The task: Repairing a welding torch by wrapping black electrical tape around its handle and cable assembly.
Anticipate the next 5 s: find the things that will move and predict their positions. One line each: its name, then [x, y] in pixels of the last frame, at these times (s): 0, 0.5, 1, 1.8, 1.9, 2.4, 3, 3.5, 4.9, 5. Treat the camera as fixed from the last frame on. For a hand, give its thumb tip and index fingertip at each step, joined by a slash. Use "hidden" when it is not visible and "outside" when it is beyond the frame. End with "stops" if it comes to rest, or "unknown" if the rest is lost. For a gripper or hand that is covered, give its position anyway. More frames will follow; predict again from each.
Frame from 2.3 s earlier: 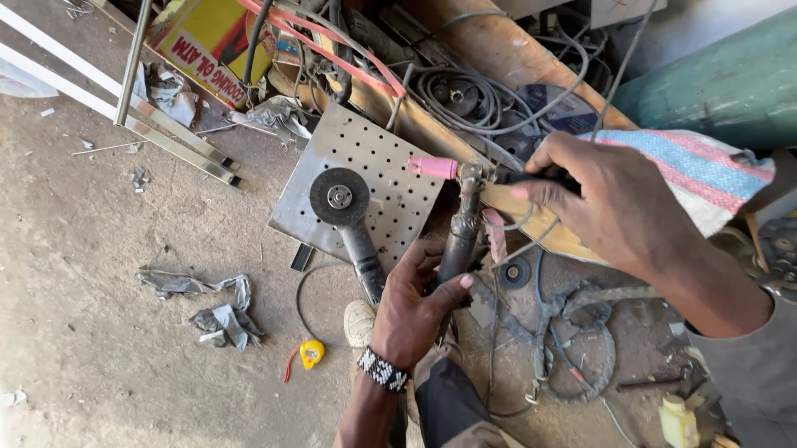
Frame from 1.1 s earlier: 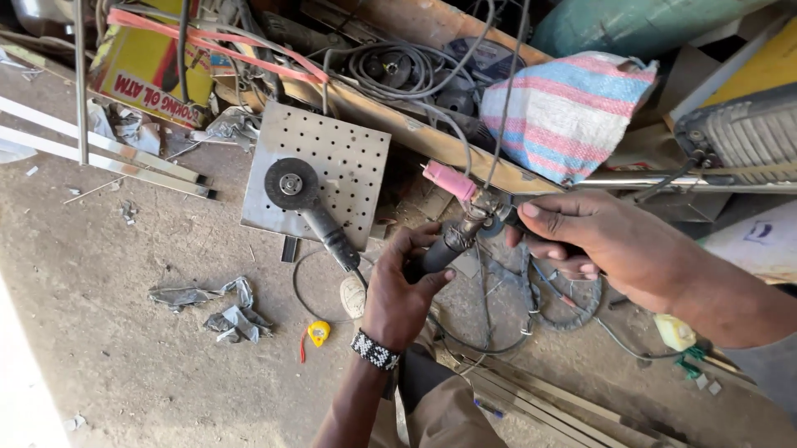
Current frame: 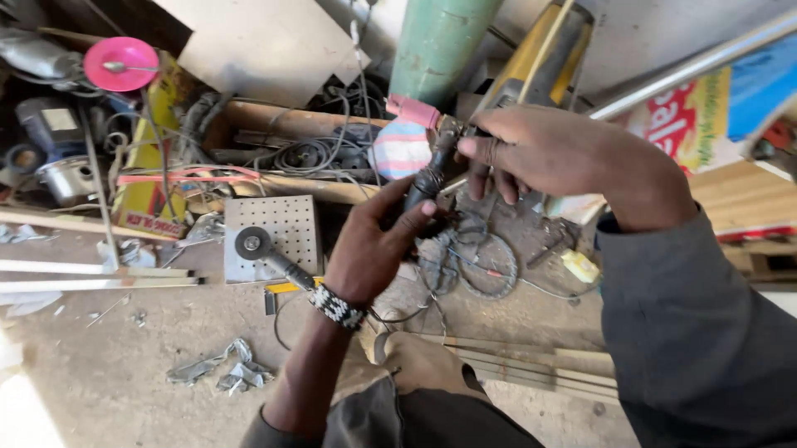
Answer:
welding torch with pink nozzle: [428, 182] [463, 180] [433, 153] [442, 172] [445, 175] [474, 179] [497, 185] [575, 202] [609, 229] [614, 231]
left hand: [434, 207]/[430, 178] [464, 206]/[455, 165] [435, 166]/[464, 162] [437, 138]/[481, 158] [437, 135]/[487, 161] [471, 167]/[486, 163] [467, 169]/[470, 185] [582, 235]/[545, 203] [618, 222]/[616, 253] [635, 235]/[624, 253]
right hand: [461, 152]/[485, 181] [489, 130]/[519, 187] [758, 158]/[665, 141] [509, 250]/[494, 227] [507, 250]/[495, 221] [480, 234]/[496, 211] [500, 237]/[510, 216] [599, 276]/[576, 245] [524, 352]/[526, 331] [528, 353]/[526, 326]

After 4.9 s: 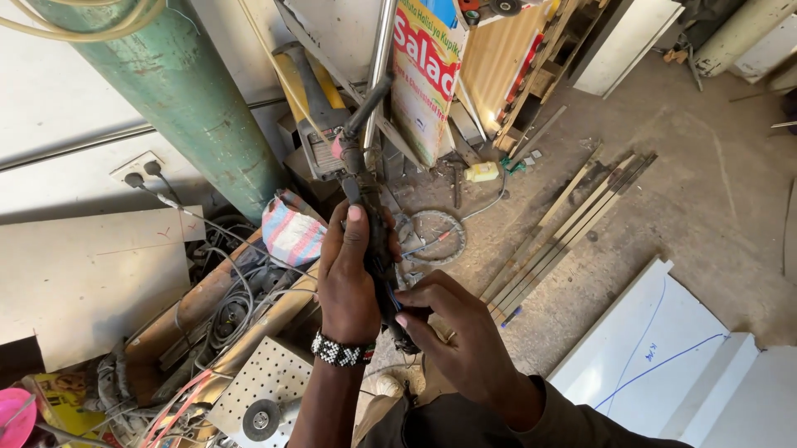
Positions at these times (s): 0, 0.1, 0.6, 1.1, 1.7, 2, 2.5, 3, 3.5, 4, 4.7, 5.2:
welding torch with pink nozzle: [365, 212] [366, 211] [396, 206] [480, 140] [586, 22] outside [583, 25] [564, 47] [521, 22] outside outside outside
roll of black electrical tape: [472, 16] [472, 16] [472, 16] [472, 16] [472, 16] [472, 16] [472, 16] [472, 16] [472, 16] [472, 16] outside outside
left hand: [356, 209]/[385, 217] [367, 209]/[384, 215] [421, 214]/[415, 206] [477, 150]/[493, 147] [595, 16]/[606, 23] [604, 2]/outside [615, 29]/[571, 13] [592, 54]/[549, 33] [537, 22]/[509, 15] outside outside outside
right hand: [401, 317]/[396, 303] [402, 315]/[392, 300] [453, 256]/[443, 251] [507, 104]/[496, 62] outside outside [625, 17]/[594, 21] [597, 33]/[572, 41] [537, 21]/[529, 35] [488, 29]/[477, 12] outside outside

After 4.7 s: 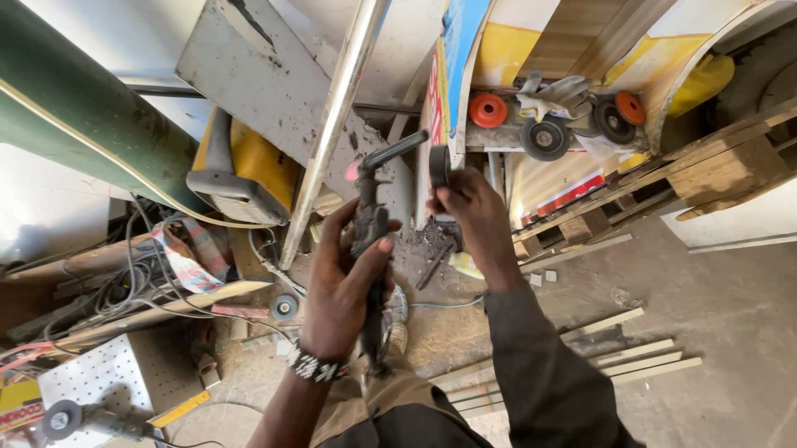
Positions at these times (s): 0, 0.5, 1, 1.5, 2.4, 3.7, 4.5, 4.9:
welding torch with pink nozzle: [369, 230] [342, 244] [248, 270] [155, 292] [125, 322] [168, 342] [166, 339] [173, 337]
roll of black electrical tape: [440, 168] [400, 248] [297, 271] [203, 313] [156, 354] [204, 377] [199, 386] [233, 389]
left hand: [385, 244]/[366, 203] [350, 267]/[341, 206] [252, 305]/[248, 227] [165, 329]/[163, 241] [95, 373]/[164, 273] [153, 389]/[202, 301] [163, 380]/[194, 309] [176, 375]/[201, 302]
right hand: [437, 191]/[442, 178] [394, 263]/[395, 243] [298, 301]/[307, 269] [196, 344]/[259, 295] [146, 393]/[174, 370] [197, 405]/[203, 403] [176, 405]/[216, 349] [231, 388]/[276, 349]

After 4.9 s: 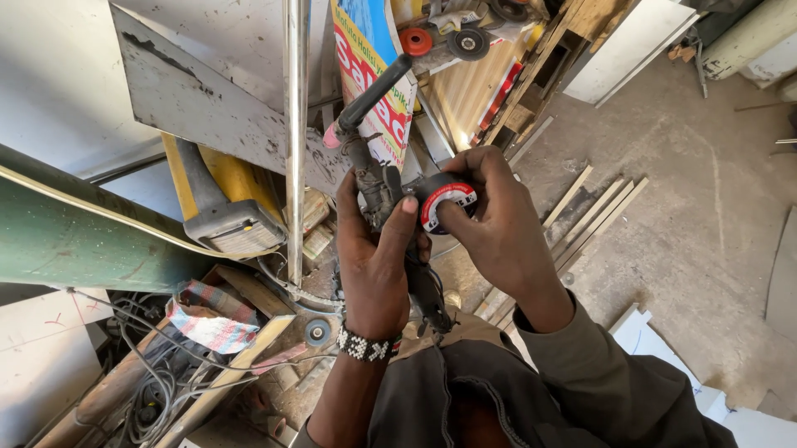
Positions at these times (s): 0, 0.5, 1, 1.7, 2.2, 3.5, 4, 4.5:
welding torch with pink nozzle: [380, 193] [393, 201] [389, 198] [380, 198] [372, 198] [333, 190] [345, 194] [340, 189]
roll of black electrical tape: [445, 204] [446, 204] [435, 200] [431, 198] [423, 197] [383, 185] [400, 190] [392, 191]
paper tape label: hidden hidden hidden hidden hidden [428, 206] [417, 207] [464, 165]
left hand: [410, 201]/[378, 168] [420, 212]/[386, 178] [415, 204]/[386, 175] [404, 207]/[381, 178] [396, 205]/[369, 172] [357, 193]/[339, 178] [374, 200]/[347, 177] [371, 196]/[355, 195]
right hand: [443, 203]/[449, 173] [455, 191]/[429, 175] [443, 181]/[441, 168] [438, 194]/[455, 170] [454, 183]/[452, 177] [438, 222]/[432, 217] [400, 224]/[417, 221] [448, 183]/[464, 167]

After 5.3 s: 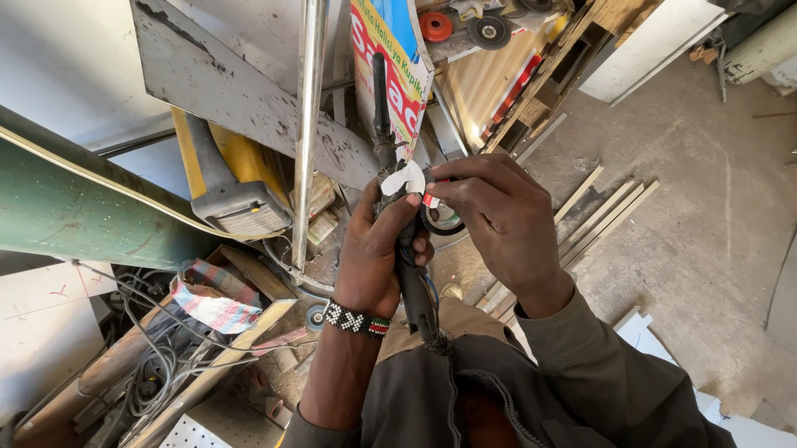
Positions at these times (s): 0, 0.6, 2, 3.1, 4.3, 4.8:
welding torch with pink nozzle: [398, 205] [400, 212] [419, 206] [404, 212] [393, 214] [375, 228]
roll of black electrical tape: [443, 212] [454, 211] [482, 212] [465, 219] [452, 220] [435, 223]
left hand: [419, 198]/[410, 189] [424, 207]/[416, 180] [441, 239]/[429, 170] [438, 225]/[407, 166] [428, 237]/[408, 178] [408, 244]/[390, 178]
right hand: [433, 193]/[431, 190] [505, 174]/[490, 137] [463, 182]/[462, 192] [470, 236]/[480, 187] [466, 231]/[465, 195] [471, 220]/[455, 196]

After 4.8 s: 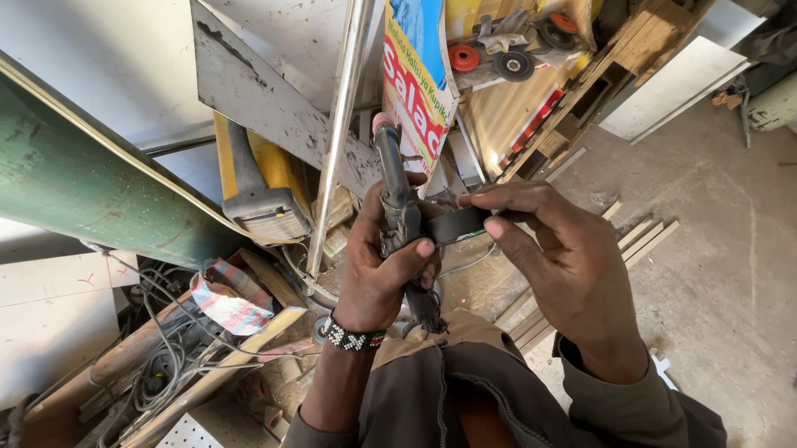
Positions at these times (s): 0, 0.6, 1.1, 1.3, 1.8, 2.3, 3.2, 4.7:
welding torch with pink nozzle: [402, 227] [412, 233] [413, 239] [415, 228] [406, 224] [398, 229] [403, 245] [393, 232]
roll of black electrical tape: [458, 225] [469, 235] [471, 236] [470, 242] [455, 204] [464, 222] [469, 236] [450, 224]
left hand: [432, 242]/[419, 184] [435, 252]/[433, 182] [442, 256]/[436, 190] [439, 247]/[436, 186] [443, 239]/[422, 186] [439, 243]/[420, 179] [437, 261]/[423, 221] [422, 247]/[411, 210]
right hand: [492, 223]/[478, 201] [484, 250]/[477, 213] [480, 254]/[479, 212] [488, 243]/[464, 221] [456, 238]/[451, 204] [488, 241]/[475, 230] [494, 237]/[477, 219] [483, 219]/[455, 204]

